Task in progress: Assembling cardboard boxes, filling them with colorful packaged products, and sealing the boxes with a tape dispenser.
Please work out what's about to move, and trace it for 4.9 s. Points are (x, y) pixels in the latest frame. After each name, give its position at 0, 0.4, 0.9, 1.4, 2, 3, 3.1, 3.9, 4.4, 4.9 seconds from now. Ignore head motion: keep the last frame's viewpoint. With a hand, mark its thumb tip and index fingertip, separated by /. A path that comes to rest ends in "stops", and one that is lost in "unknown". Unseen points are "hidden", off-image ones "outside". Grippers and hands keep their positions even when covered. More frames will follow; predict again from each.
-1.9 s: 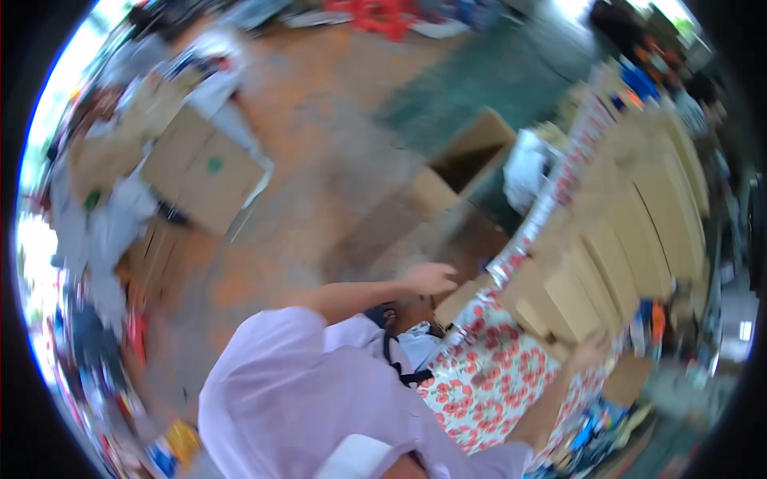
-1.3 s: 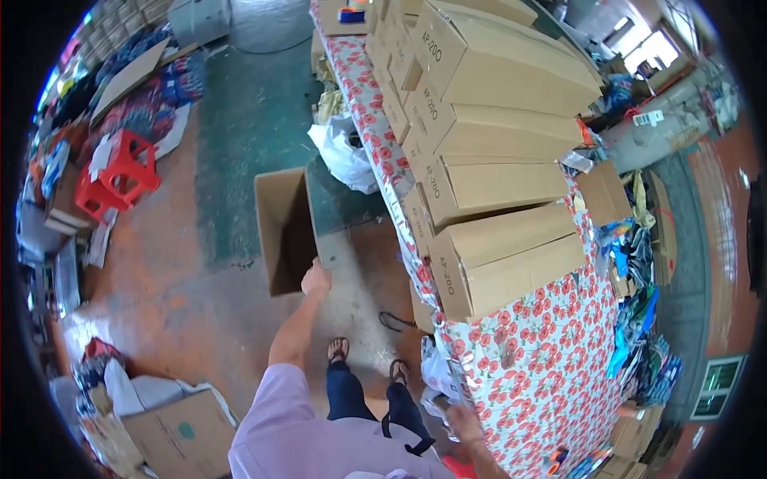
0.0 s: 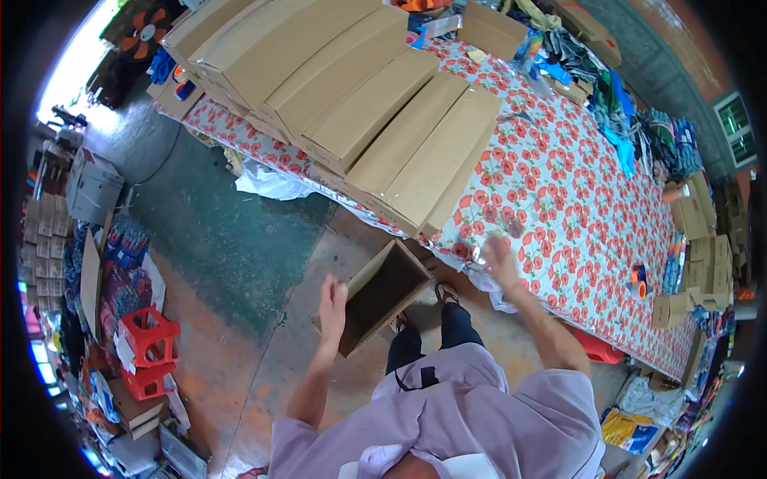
long taped cardboard box: (425, 153) (421, 150) (414, 160) (406, 229) (369, 321) (370, 314) (365, 319) (369, 326) (380, 318) hidden
long taped cardboard box: (453, 198) (453, 198) (453, 198) (453, 198) (453, 198) (453, 198) (453, 198) (453, 198) (453, 198) (438, 168)
left hand: (344, 287)/(333, 275) (371, 184)/(349, 188) (349, 214)/(353, 211) (297, 293)/(311, 275) (305, 349)/(324, 337) (308, 351)/(323, 352) (308, 359)/(318, 364) (346, 349)/(335, 344) (369, 346)/(366, 340) (372, 226)/(377, 229)
right hand: (483, 251)/(489, 234) (481, 76)/(486, 67) (446, 93)/(432, 105) (469, 141)/(450, 145) (403, 250)/(395, 270) (407, 258)/(416, 254) (402, 266)/(410, 262) (405, 316)/(399, 285) (397, 304)/(397, 302) (477, 107)/(484, 102)

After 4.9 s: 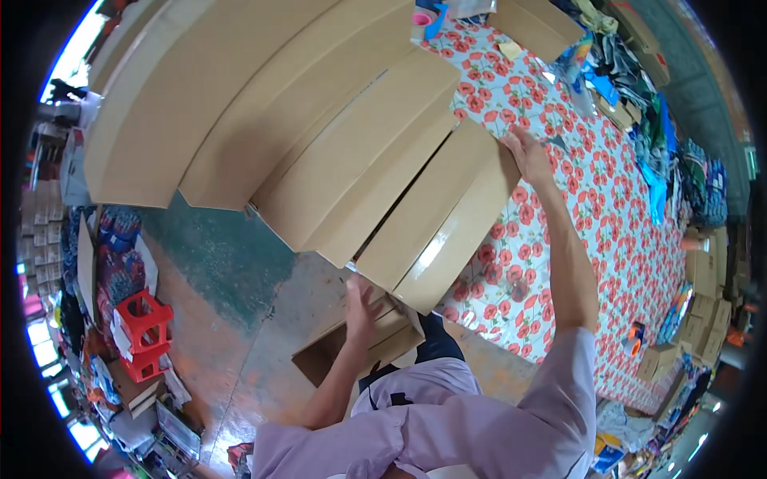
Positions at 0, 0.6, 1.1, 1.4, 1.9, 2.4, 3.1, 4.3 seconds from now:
long taped cardboard box: (441, 218) (412, 309) (349, 357) (355, 359) (354, 346) (354, 346) (343, 359) hidden
stacked pair of long cardboard boxes: (228, 96) (228, 96) (228, 96) (228, 96) (228, 96) (228, 96) (228, 96) (245, 81)
left hand: (354, 279)/(361, 272) (322, 344)/(340, 326) (286, 377)/(305, 364) (294, 381)/(313, 369) (339, 376)/(315, 365) (345, 375)/(321, 359) (338, 350)/(339, 350) (142, 156)/(167, 131)
right hand: (505, 136)/(514, 125) (488, 272)/(490, 257) (395, 348)/(409, 324) (399, 340)/(417, 321) (392, 338)/(410, 311) (398, 344)/(403, 310) (368, 353)/(363, 341) outside

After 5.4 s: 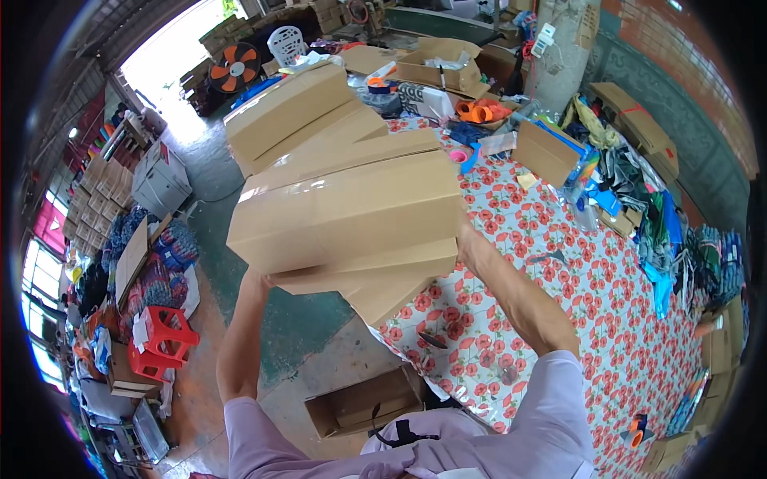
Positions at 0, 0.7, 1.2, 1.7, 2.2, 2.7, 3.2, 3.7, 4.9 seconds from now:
stacked pair of long cardboard boxes: (348, 222) (360, 395) (370, 434) (356, 427) (364, 410) (359, 406) (358, 407) (365, 409) (353, 398)
left hand: (281, 236)/(301, 230) (270, 394)/(281, 383) (310, 438)/(319, 429) (309, 438)/(319, 431) (317, 430)/(329, 424) (319, 435)/(325, 426) (316, 424)/(326, 419) (315, 425)/(327, 420) (364, 424)/(347, 405)
right hand: (443, 185)/(413, 203) (435, 347)/(415, 352) (421, 395)/(421, 394) (413, 391)/(415, 385) (418, 371)/(420, 371) (412, 381)/(409, 385) (411, 384)/(407, 384) (427, 392)/(426, 390) (398, 406)/(396, 375)

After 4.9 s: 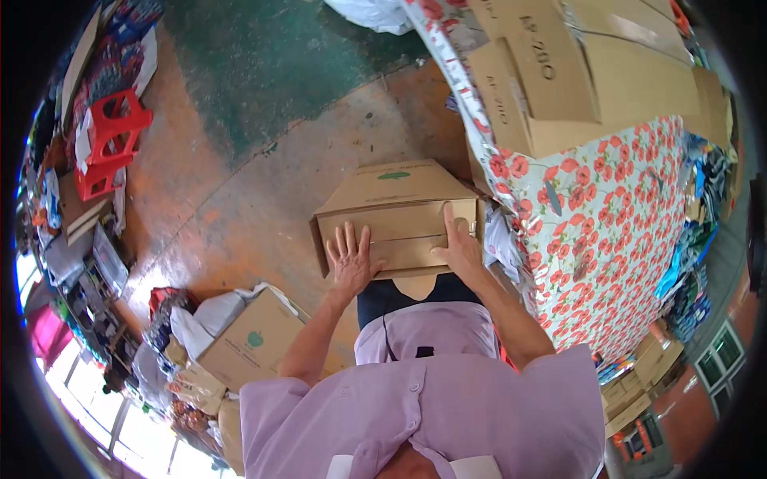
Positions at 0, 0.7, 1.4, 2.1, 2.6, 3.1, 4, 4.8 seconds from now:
stacked pair of long cardboard boxes: (401, 236) (403, 217) (633, 417) (633, 417) hidden hidden hidden hidden
long taped cardboard box: (605, 72) (605, 72) (640, 62) (596, 187) (432, 275) (431, 271) (422, 257) (395, 231)
left hand: (384, 258)/(366, 225) (385, 235)/(379, 217) outside/(491, 6) (463, 70)/(472, 66) (331, 238)/(344, 224) (334, 235)/(347, 234) (326, 229)/(340, 231) (328, 218)/(317, 211)
right hand: (441, 246)/(456, 203) (428, 229)/(433, 214) (686, 89)/(682, 90) (641, 202)/(619, 185) (538, 263)/(528, 243) (533, 266)/(522, 252) (509, 235)/(490, 230) (454, 210)/(469, 203)

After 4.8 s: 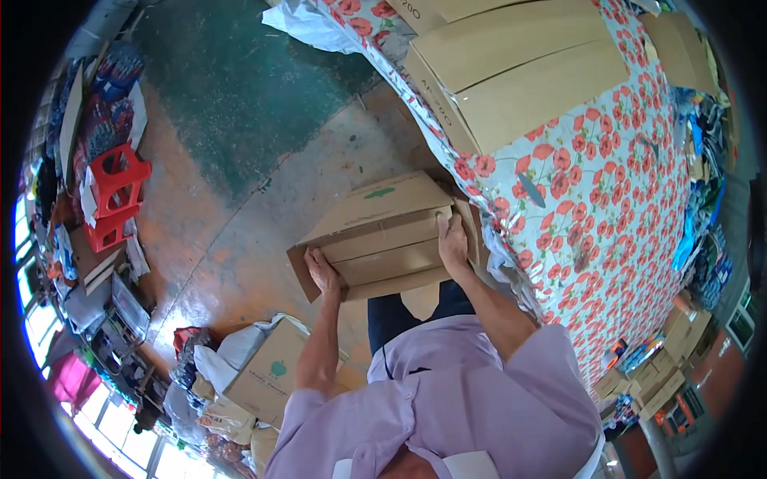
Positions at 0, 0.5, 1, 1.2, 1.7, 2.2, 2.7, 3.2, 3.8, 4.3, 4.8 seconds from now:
large cardboard carton with green logo: (383, 228) (383, 228) (378, 249) (382, 253) (376, 248) (305, 291) (224, 374) (291, 248) (281, 248) (277, 236) (266, 247)
long taped cardboard box: (383, 254) (396, 251) (388, 239) (388, 239) (388, 239) (388, 239) (388, 239) (388, 239) (388, 239) (388, 239) hidden
left hand: (317, 252)/(307, 246) (379, 276)/(351, 239) (361, 269)/(339, 244) (331, 275)/(317, 274) (324, 273)/(318, 283) (269, 310)/(266, 318) (224, 389)/(225, 398) (279, 289)/(273, 285) (288, 285)/(267, 252) (271, 265)/(237, 248) (276, 263)/(252, 275)
right hand: (437, 223)/(452, 213) (427, 260)/(436, 215) (442, 238)/(462, 206) (459, 229)/(474, 222) (463, 234)/(480, 231) (424, 268)/(440, 270) (377, 341)/(397, 325) (335, 231)/(344, 219) (341, 261)/(329, 217) (317, 223)/(311, 208) (269, 212)/(257, 205)

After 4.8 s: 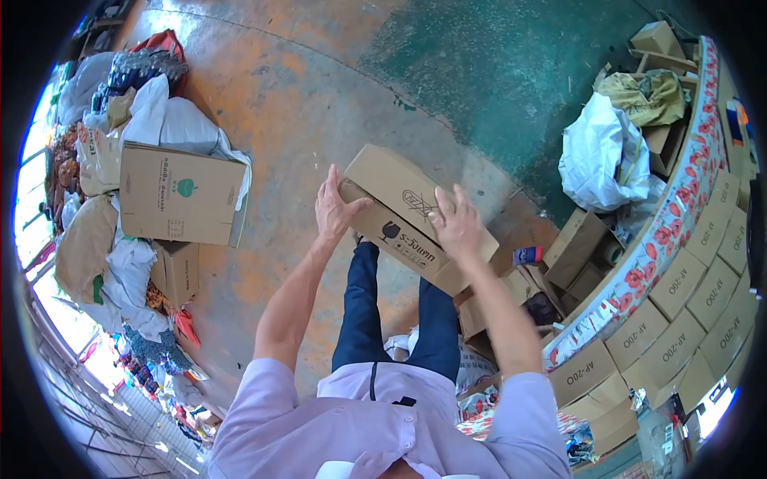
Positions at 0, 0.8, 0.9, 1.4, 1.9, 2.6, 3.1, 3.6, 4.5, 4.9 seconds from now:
large cardboard carton with green logo: (413, 219) (406, 215) (387, 219) (394, 211) (403, 208) (423, 232) (426, 230) (422, 201) (416, 221) (405, 224)
orange and blue tape dispenser: hidden hidden hidden hidden hidden outside outside (390, 466) (496, 394) (504, 290)
left hand: (369, 206)/(333, 169) (410, 223)/(410, 208) (406, 224)/(407, 211) (408, 223)/(411, 211) (405, 224)/(410, 211) (392, 254)/(418, 226) (390, 228)/(414, 212) (489, 162)/(508, 188) (408, 260)/(420, 234) (400, 211)/(397, 193)
right hand: (450, 203)/(453, 184) (373, 144)/(378, 113) (351, 161)/(350, 128) (278, 154)/(269, 134) (423, 243)/(442, 211) (418, 243)/(439, 219) (423, 432)/(429, 435) (384, 472)/(384, 475) (494, 403)/(486, 385) (509, 300)/(518, 269)

